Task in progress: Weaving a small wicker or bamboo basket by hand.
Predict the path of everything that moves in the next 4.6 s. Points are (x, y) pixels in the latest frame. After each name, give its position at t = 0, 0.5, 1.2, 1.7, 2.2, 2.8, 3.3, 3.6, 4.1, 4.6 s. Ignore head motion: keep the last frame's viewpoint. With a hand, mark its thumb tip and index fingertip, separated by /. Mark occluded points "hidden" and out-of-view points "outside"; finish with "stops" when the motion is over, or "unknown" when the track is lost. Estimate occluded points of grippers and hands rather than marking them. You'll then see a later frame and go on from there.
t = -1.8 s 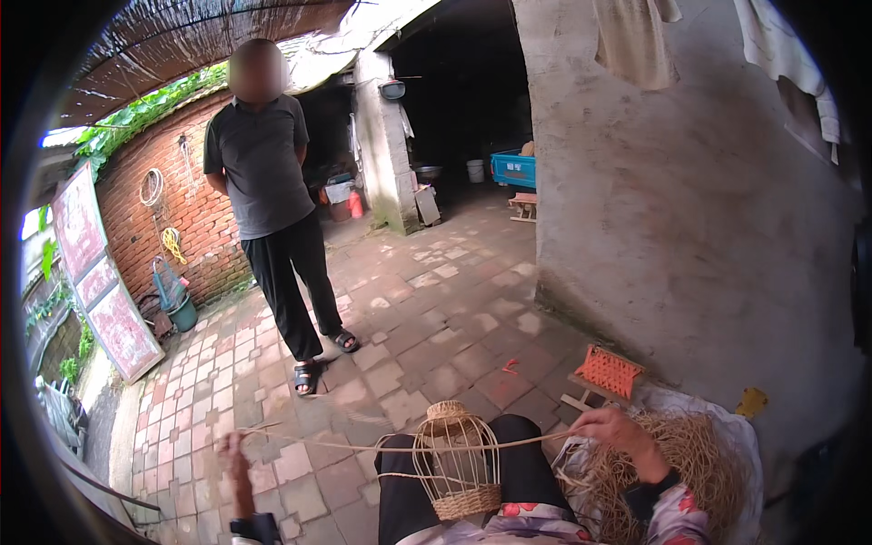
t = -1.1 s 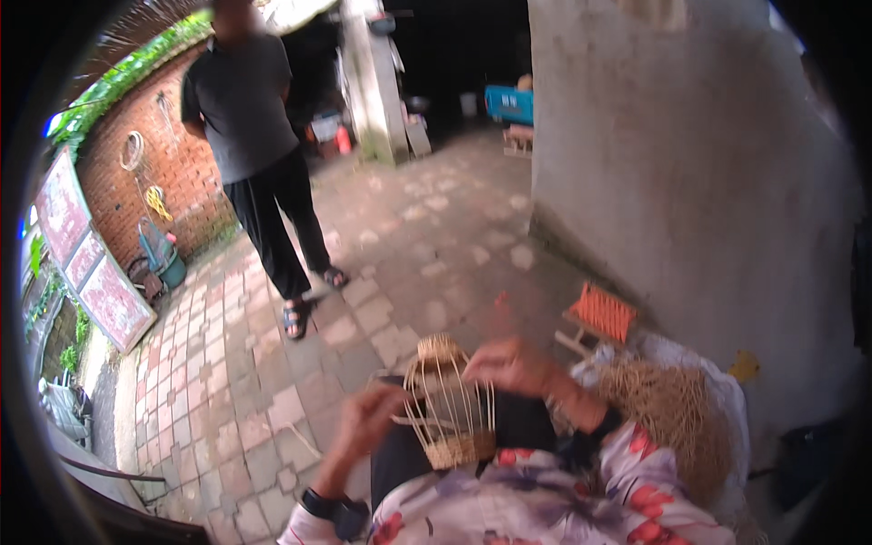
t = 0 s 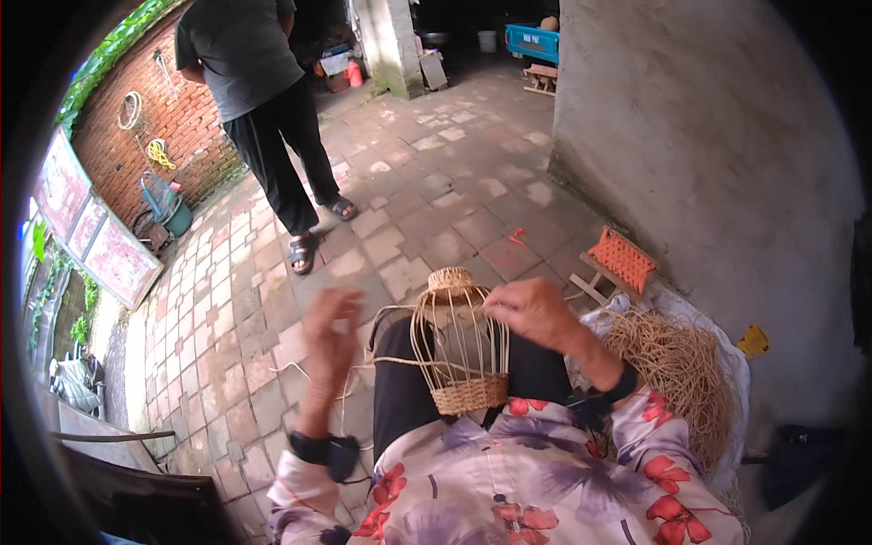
long weaving strand: (422, 305) (457, 333) (424, 363) (426, 383) (372, 401) (427, 368) (450, 360) (459, 363) (450, 371) (451, 369)
left hand: (360, 309)/(361, 290) (409, 353)/(409, 350) (416, 371)/(416, 368) (423, 390)/(421, 392) (436, 390)/(432, 392) (425, 372)/(421, 360) (424, 365)/(426, 353) (452, 379)/(448, 373) (438, 381)/(435, 383) (443, 362)/(444, 360)
right hand: (491, 314)/(490, 307) (522, 311)/(518, 307) (465, 338)/(459, 330) (518, 321)/(512, 317) (521, 314)/(518, 307) (446, 383)/(439, 367) (506, 317)/(506, 325) (474, 334)/(475, 338) (462, 348)/(460, 342) (464, 361)/(468, 359)

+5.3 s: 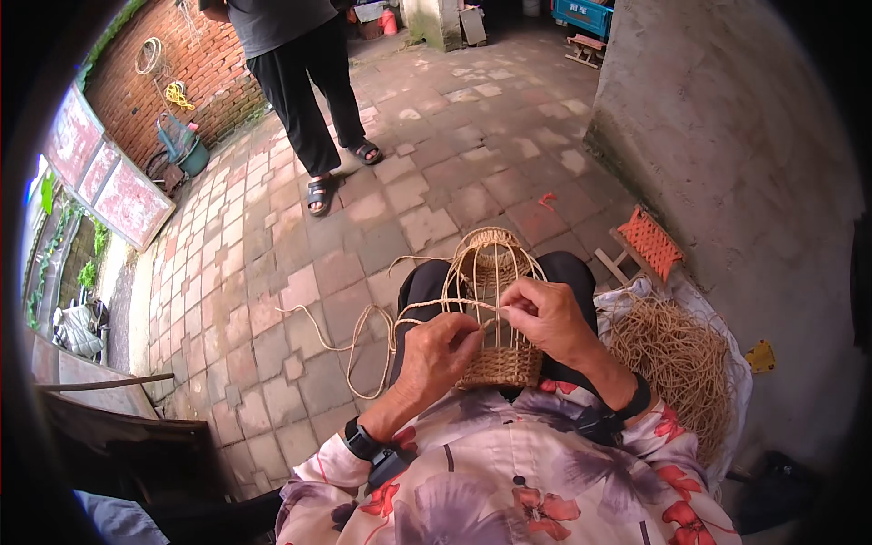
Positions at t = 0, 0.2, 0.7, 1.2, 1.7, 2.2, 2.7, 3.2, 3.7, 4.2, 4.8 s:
small wicker basket: (493, 308) (494, 301) (492, 305) (495, 285) (491, 292) (489, 294) (484, 300) (484, 295) (487, 304) stops
long weaving strand: (488, 322) (492, 321) (490, 317) (469, 299) (473, 311) (472, 311) (471, 308) (488, 329) (462, 308) (383, 315) (383, 315)
left hand: (478, 335)/(473, 329) (480, 335)/(480, 326) (483, 314)/(484, 303) (465, 297)/(461, 284) (461, 300)/(453, 288) (462, 303)/(457, 290) (452, 312)/(444, 284) (486, 334)/(482, 326) (447, 322)/(449, 292) (348, 315)/(320, 259) (350, 324)/(319, 265)
right hand: (504, 313)/(504, 306) (507, 322)/(506, 311) (504, 330)/(504, 323) (485, 321)/(502, 316) (498, 328)/(503, 324) (502, 323)/(505, 323) (494, 320)/(501, 320) (490, 317)/(495, 329) (525, 296)/(520, 290) (586, 268)/(597, 200) (592, 259)/(599, 190)

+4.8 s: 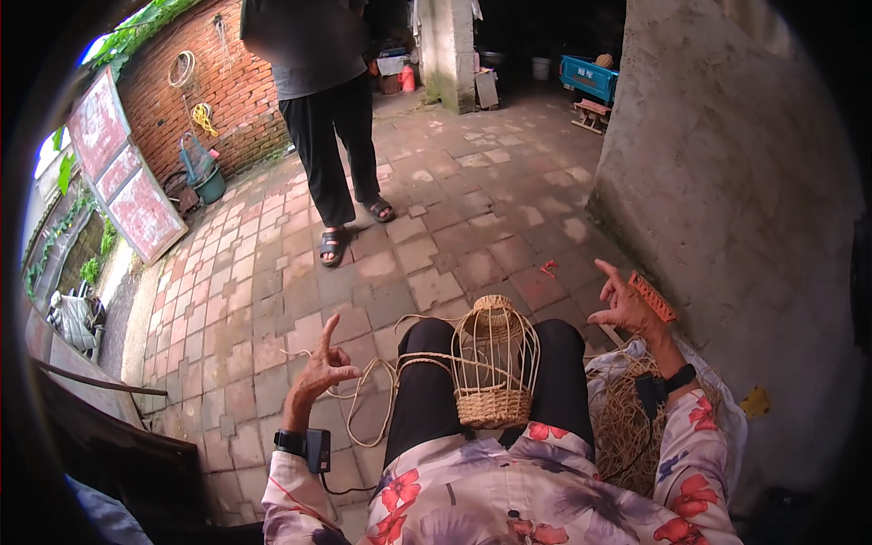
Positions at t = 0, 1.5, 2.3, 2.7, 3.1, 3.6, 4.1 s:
left hand: (363, 375)/(335, 317) (375, 380)/(351, 322) (393, 377)/(374, 325) (409, 388)/(394, 337) (420, 392)/(413, 347) (422, 396)/(419, 356) (424, 397)/(425, 361)
right hand: (589, 325)/(598, 261) (579, 335)/(586, 274) (573, 335)/(583, 282) (575, 319)/(576, 278) (544, 335)/(545, 340) stops

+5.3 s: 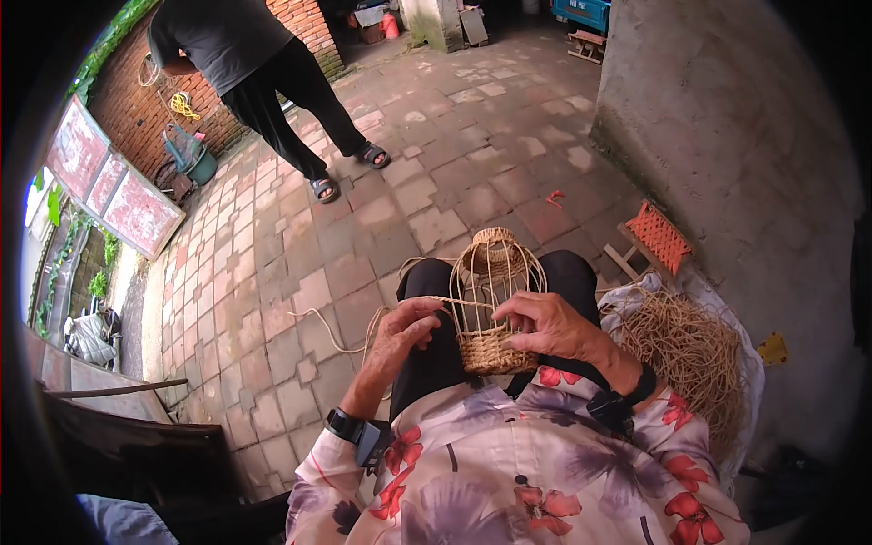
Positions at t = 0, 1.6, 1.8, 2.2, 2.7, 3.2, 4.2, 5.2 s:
long weaving strand: (456, 308) (418, 301) (412, 317) (406, 314) (409, 313) (407, 311) (451, 292) (447, 300)
left hand: (431, 320)/(438, 307) (489, 327)/(490, 319) (490, 331)/(486, 323) (486, 320)/(486, 317) (488, 313)/(486, 302) (487, 318)/(486, 311) (489, 323)/(485, 317) (481, 334)/(486, 324)
right hand: (510, 343)/(501, 319) (505, 323)/(502, 314) (501, 330)/(503, 326) (496, 330)/(498, 319) (497, 329)/(503, 323) (502, 320)/(504, 316) stops

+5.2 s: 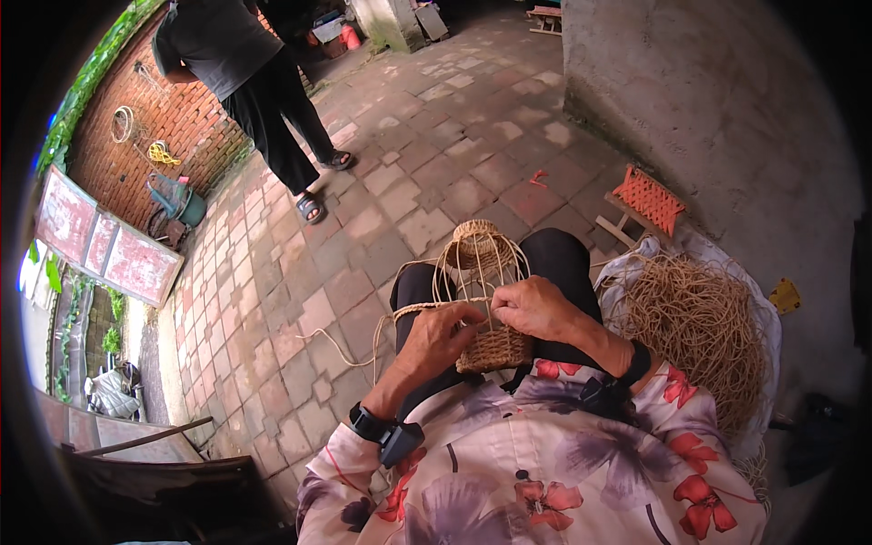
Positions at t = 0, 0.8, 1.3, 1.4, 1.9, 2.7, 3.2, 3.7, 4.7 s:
long weaving strand: (420, 309) (414, 310) (482, 315) (486, 312) (486, 312) (479, 297) (438, 300) (420, 310) (434, 307)
left hand: (472, 332)/(477, 321) (478, 319)/(488, 306) (470, 326)/(471, 318) (477, 331)/(474, 324) (476, 334)/(472, 331) (476, 329)/(481, 314) (475, 329)/(479, 316) (479, 339)/(483, 327) (481, 336)/(480, 333)
right hand: (497, 313)/(499, 308) (491, 333)/(496, 327) (516, 298)/(511, 296) (523, 299)/(520, 297) (518, 317)/(511, 311) (511, 308)/(506, 300) (496, 321)/(490, 304) (496, 332)/(495, 321) (513, 328)/(517, 329)

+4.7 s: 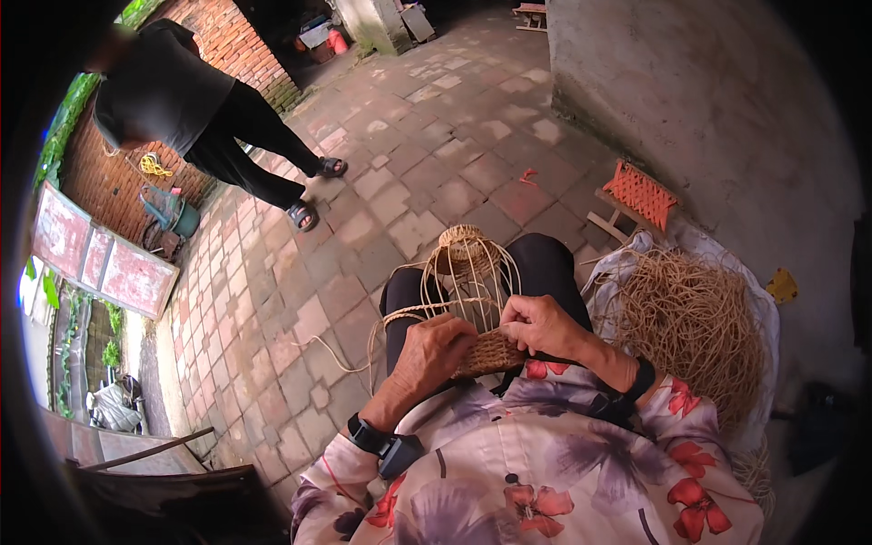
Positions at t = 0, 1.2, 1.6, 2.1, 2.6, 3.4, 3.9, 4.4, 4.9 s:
left hand: (471, 340)/(470, 337) (475, 341)/(476, 332) (474, 342)/(475, 332) (475, 341)/(477, 332) (490, 335)/(489, 329) (487, 335)/(485, 331) (487, 339)/(483, 334) (487, 338)/(481, 334) (488, 348)/(481, 346)
right hand: (503, 331)/(507, 332) (496, 316)/(488, 297) (498, 320)/(496, 311) (504, 335)/(513, 331) (507, 326)/(502, 323) (506, 331)/(503, 337) stops

